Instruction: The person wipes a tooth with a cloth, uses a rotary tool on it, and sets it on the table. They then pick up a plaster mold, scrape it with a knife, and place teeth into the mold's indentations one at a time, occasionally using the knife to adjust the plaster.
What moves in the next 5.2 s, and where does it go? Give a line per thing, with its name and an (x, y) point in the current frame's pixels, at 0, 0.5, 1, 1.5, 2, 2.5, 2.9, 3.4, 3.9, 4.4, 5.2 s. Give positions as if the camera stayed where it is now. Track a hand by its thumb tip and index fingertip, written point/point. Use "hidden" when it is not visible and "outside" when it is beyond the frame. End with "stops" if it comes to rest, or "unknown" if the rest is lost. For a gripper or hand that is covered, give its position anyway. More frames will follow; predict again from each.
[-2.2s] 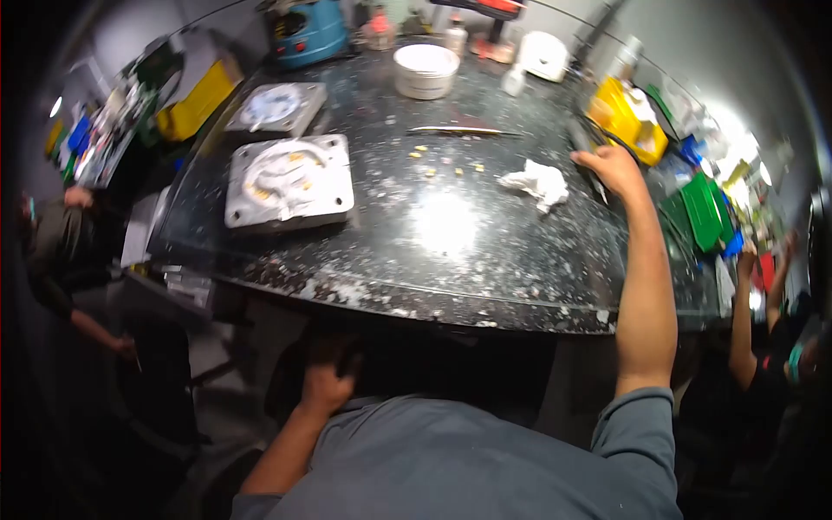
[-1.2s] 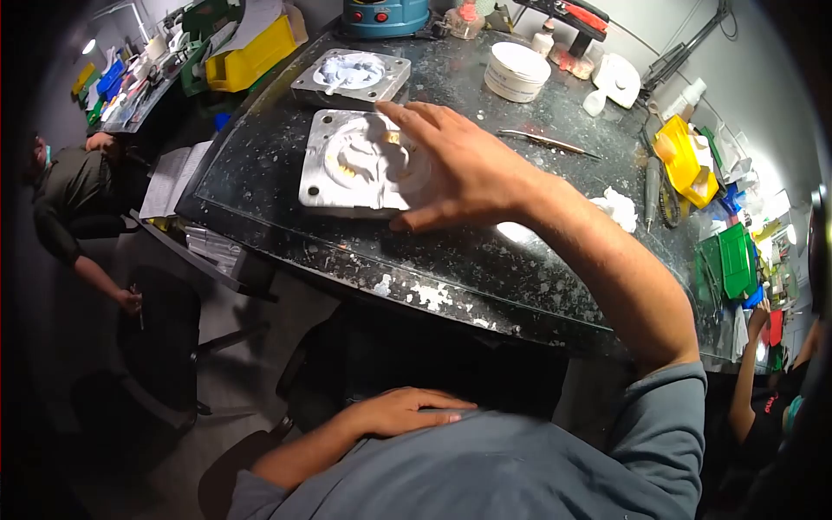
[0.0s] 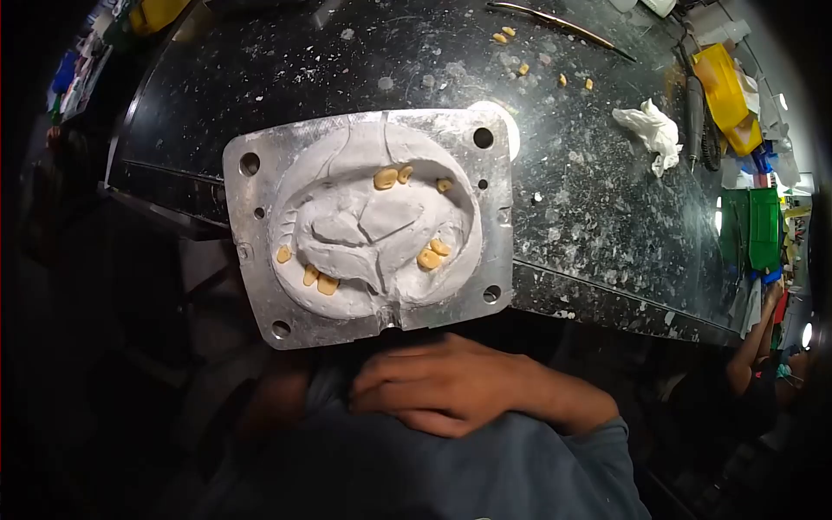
metal flask with white plaster mold and teeth: (373, 227) (373, 227) (373, 227) (376, 213) (456, 188) (462, 182) (460, 183) (461, 184) (458, 184) (460, 184) (463, 192)
double-ended knife with brown handle: (566, 26) (566, 26) (566, 26) (566, 26) (569, 21) (679, 106) (637, 179) (634, 181) (621, 191) (629, 182) (643, 171)
left hand: (288, 289)/(231, 254) (430, 348)/(424, 326) (258, 485)/(322, 478) (385, 364)/(271, 78) (427, 327)/(390, 44) (437, 315)/(392, 44) (450, 304)/(383, 41) (447, 309)/(387, 38) (448, 316)/(384, 46) (442, 309)/(382, 46) (447, 314)/(384, 44)
right hand: (397, 406)/(358, 404) (415, 358)/(391, 321) (540, 463)/(505, 408) (710, 160)/(701, 144) (598, 40)/(611, 35) (636, 130)/(636, 66) (558, 158)/(575, 115) (552, 155)/(568, 120) (540, 168)/(541, 127) (553, 163)/(561, 118) (563, 183)/(582, 105)

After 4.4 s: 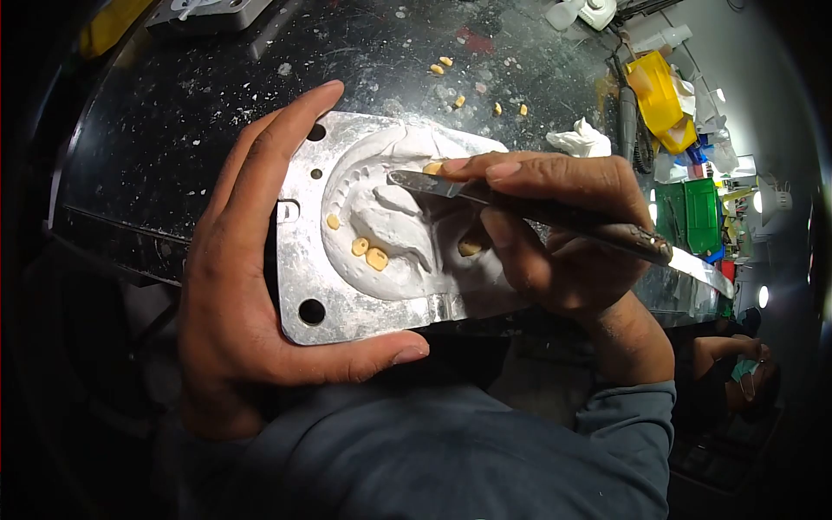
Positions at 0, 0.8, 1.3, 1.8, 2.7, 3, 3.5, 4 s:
metal flask with white plaster mold and teeth: (400, 224) (403, 233) (406, 246) (401, 250) (403, 248) (396, 253) (386, 245) (387, 246)
double-ended knife with brown handle: (568, 218) (585, 211) (587, 158) (572, 191) (694, 112) (720, 100) (607, 60) (534, 26)
left hand: (401, 355)/(323, 91) (407, 359)/(325, 89) (397, 365)/(327, 88) (403, 377)/(328, 89) (404, 376)/(323, 88) (388, 372)/(324, 83) (361, 366)/(309, 79) (354, 354)/(314, 84)
right hand: (494, 204)/(504, 166) (507, 231)/(526, 158) (550, 245)/(579, 134) (478, 213)/(496, 149) (700, 117)/(664, 67) (725, 97)/(692, 56) (604, 49)/(532, 48) (506, 15)/(475, 54)

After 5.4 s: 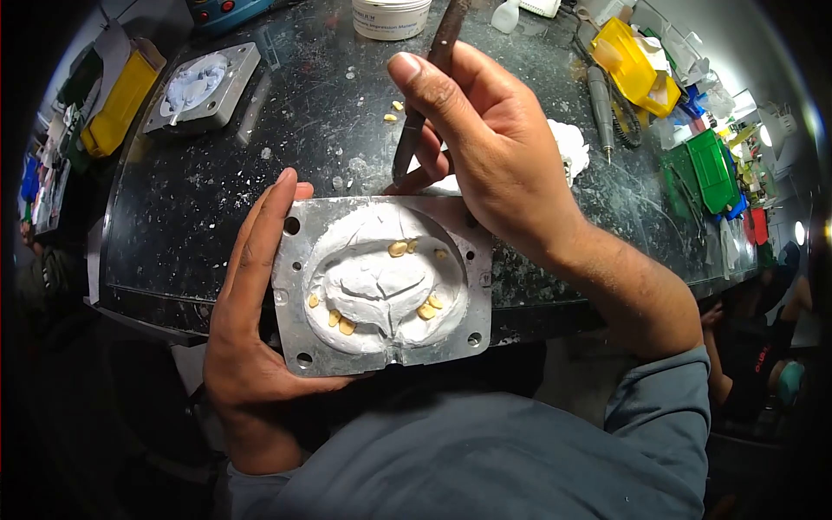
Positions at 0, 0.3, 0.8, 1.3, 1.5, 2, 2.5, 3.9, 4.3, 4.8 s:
metal flask with white plaster mold and teeth: (383, 282) (382, 281) (382, 282) (385, 279) (388, 273) (399, 244) (389, 244) (381, 272) stops
double-ended knife with brown handle: (437, 62) (449, 69) (441, 82) (522, 77) (604, 112) (628, 152) (537, 228) (626, 108) (583, 145) hidden
left hand: (365, 377)/(280, 180) (367, 374)/(283, 181) (372, 376)/(284, 184) (395, 376)/(288, 184) (418, 368)/(267, 180) (401, 295)/(267, 149) (404, 364)/(280, 152) (370, 381)/(273, 169) (362, 386)/(262, 161) (352, 391)/(279, 167)
right hand: (400, 63)/(390, 94) (410, 73)/(402, 105) (416, 79)/(414, 132) (556, 37)/(502, 61) (641, 92)/(583, 89) (666, 126)/(613, 122) (473, 252)/(468, 213) (623, 134)/(597, 118) (601, 163)/(597, 140) (471, 137)/(490, 132)

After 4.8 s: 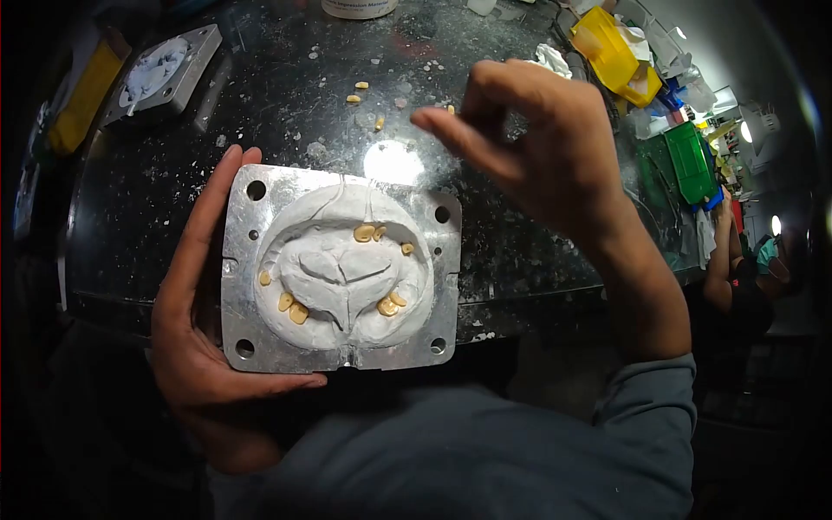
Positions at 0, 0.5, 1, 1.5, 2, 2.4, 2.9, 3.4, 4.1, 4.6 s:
metal flask with white plaster mold and teeth: (341, 269) (344, 271) (344, 271) (345, 271) (344, 270) (343, 269) (335, 269) (322, 268) (302, 264) (298, 260)
small yellow artificial tooth: (432, 116) (432, 116) (449, 98) (470, 79) (470, 83) (464, 88) (399, 137) (314, 216) (305, 218) (300, 217)
right hand: (441, 119)/(462, 113) (466, 81)/(475, 72) (461, 87)/(451, 71) (494, 74)/(454, 64) (495, 75)/(460, 65) (486, 81)/(458, 72) (444, 152)/(432, 123) (343, 213)/(317, 186) (331, 215)/(302, 192) (328, 203)/(300, 192)

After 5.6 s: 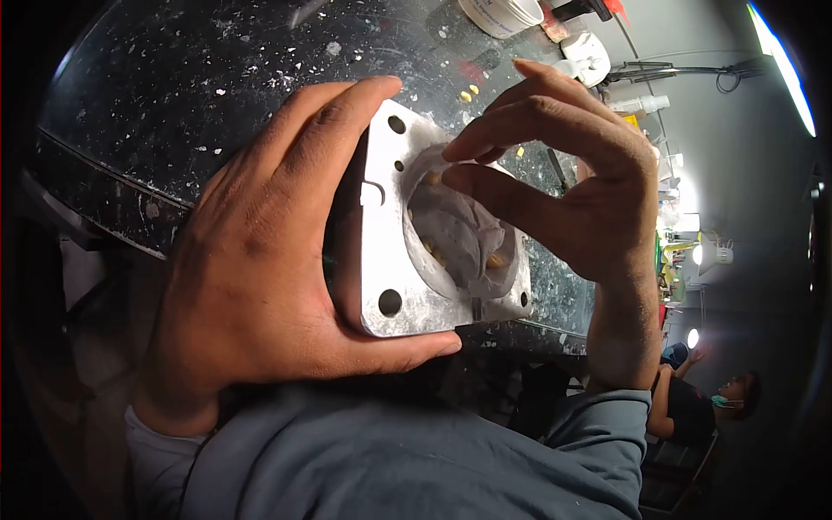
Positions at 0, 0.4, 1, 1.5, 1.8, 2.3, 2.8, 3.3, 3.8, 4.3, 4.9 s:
metal flask with white plaster mold and teeth: (446, 226) (445, 229) (430, 231) (418, 247) (427, 247) (410, 245) (420, 248) (419, 248) (423, 250) (430, 257) (434, 253)
left hand: (403, 320)/(394, 83) (401, 321)/(396, 85) (398, 339)/(391, 86) (448, 286)/(365, 110) (428, 277)/(348, 100) (466, 297)/(366, 103) (429, 318)/(361, 105) (414, 317)/(361, 103) (423, 317)/(383, 101) (420, 342)/(399, 112) (523, 74)/(526, 68)
right hand: (462, 178)/(466, 151) (457, 178)/(462, 147) (560, 186)/(548, 165) (511, 277)/(519, 239) (512, 271)/(522, 247) (510, 298)/(511, 234) (562, 190)/(563, 174) (553, 188)/(554, 171) (536, 160)/(536, 136) (534, 159)/(535, 145) (555, 149)/(561, 135)

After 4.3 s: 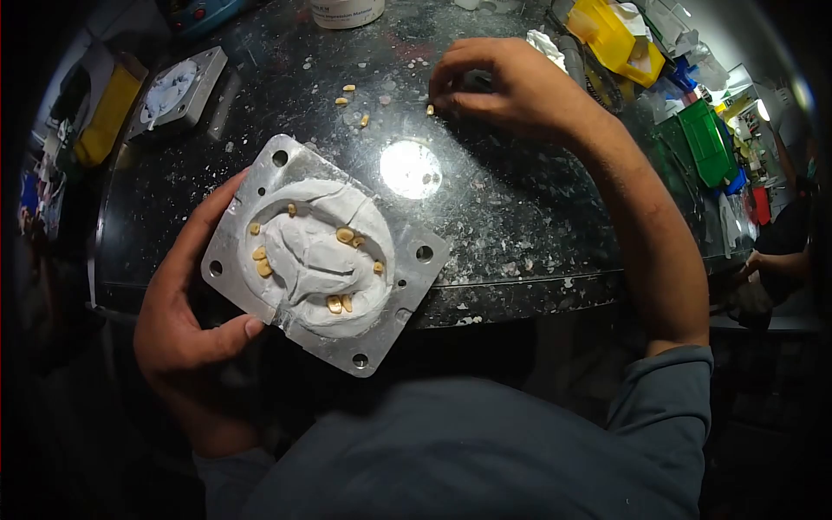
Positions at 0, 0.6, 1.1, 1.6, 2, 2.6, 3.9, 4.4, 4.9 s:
small yellow artificial tooth: (350, 88) (350, 88) (350, 89) (363, 64) (372, 58) (379, 60) (408, 135) stops
left hand: (254, 328)/(245, 174) (341, 52)/(356, 39) (341, 90)/(344, 82) (348, 59)/(355, 64) (342, 42)/(370, 54) (347, 47)/(367, 65) (341, 116)/(348, 96) (341, 125)/(348, 100) (351, 128)/(355, 99)
right hand: (443, 101)/(437, 87) (461, 75)/(459, 59) (462, 83)/(450, 67) (447, 87)/(440, 73) (394, 74)/(397, 30) (388, 70)/(396, 41) (421, 145)/(416, 123) (425, 142)/(418, 120) (449, 87)/(438, 75)

